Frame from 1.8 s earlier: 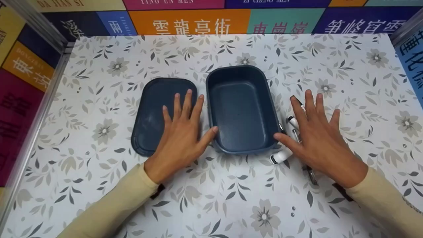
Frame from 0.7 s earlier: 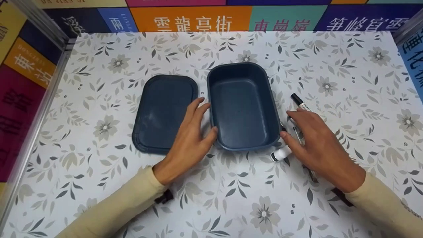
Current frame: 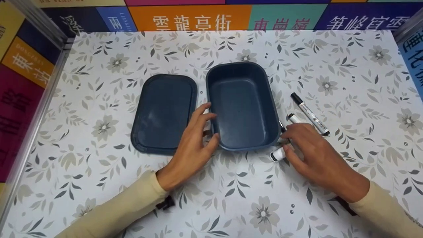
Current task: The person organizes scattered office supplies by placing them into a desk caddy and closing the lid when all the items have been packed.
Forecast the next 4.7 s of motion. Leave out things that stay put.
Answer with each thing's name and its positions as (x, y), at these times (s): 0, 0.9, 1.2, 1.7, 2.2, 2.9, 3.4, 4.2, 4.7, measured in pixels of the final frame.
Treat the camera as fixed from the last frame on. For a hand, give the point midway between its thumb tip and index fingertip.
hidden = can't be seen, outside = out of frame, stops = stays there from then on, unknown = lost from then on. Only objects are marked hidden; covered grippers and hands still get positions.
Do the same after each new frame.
small white stapler: (281, 153) (281, 153) (281, 153) (281, 153) (280, 153) (285, 148) (291, 133) (295, 120) (299, 108)
right hand: (288, 139) (284, 149) (282, 149) (281, 150) (282, 150) (285, 144) (292, 130) (298, 118) (302, 105)

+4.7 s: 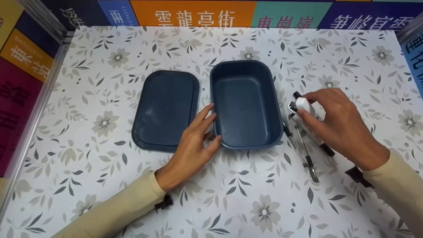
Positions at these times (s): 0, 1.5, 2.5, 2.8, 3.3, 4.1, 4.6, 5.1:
small white stapler: (302, 107) (266, 98) (255, 94) (251, 93) (249, 92) (235, 96) stops
right hand: (306, 104) (269, 95) (258, 90) (256, 89) (254, 91) (241, 93) (236, 93) (239, 87)

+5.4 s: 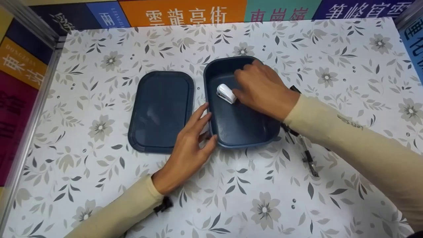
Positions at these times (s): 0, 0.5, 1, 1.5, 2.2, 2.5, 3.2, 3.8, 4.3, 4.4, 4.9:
right hand: (243, 84) (255, 89) (267, 98) (277, 105) (289, 117) (293, 121) (294, 129) (289, 130) (291, 130) (292, 131) (296, 128)

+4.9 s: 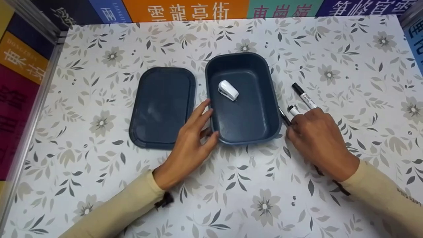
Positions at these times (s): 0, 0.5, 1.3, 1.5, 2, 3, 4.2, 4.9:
black-capped ballpoint pen: (292, 128) (298, 113) (289, 107) (284, 106) (277, 104) (253, 107) (239, 108) (236, 115)
right hand: (297, 125) (305, 112) (293, 104) (288, 103) (281, 101) (260, 105) (244, 106) (249, 99)

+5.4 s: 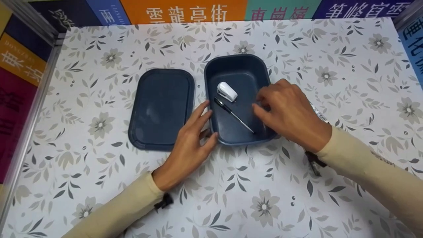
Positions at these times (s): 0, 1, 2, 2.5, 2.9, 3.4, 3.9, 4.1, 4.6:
black-capped ballpoint pen: (307, 149) (307, 149) (307, 149) (307, 149) (307, 149) (306, 148) (304, 141) (301, 136) (293, 125)
right hand: (262, 101) (296, 114) (303, 132) (306, 139) (305, 140) (305, 139) (303, 129) (300, 125) (293, 112)

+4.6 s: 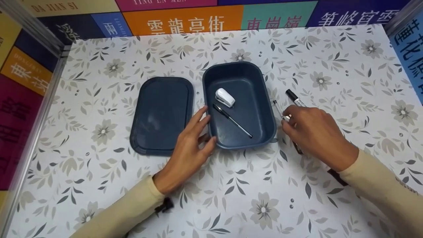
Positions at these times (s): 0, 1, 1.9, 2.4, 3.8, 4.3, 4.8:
black-capped ballpoint pen: (288, 128) (276, 109) (264, 104) (258, 100) (247, 100) (239, 106) (239, 106)
right hand: (288, 116) (277, 98) (263, 93) (261, 93) (249, 91) (245, 90) (250, 90)

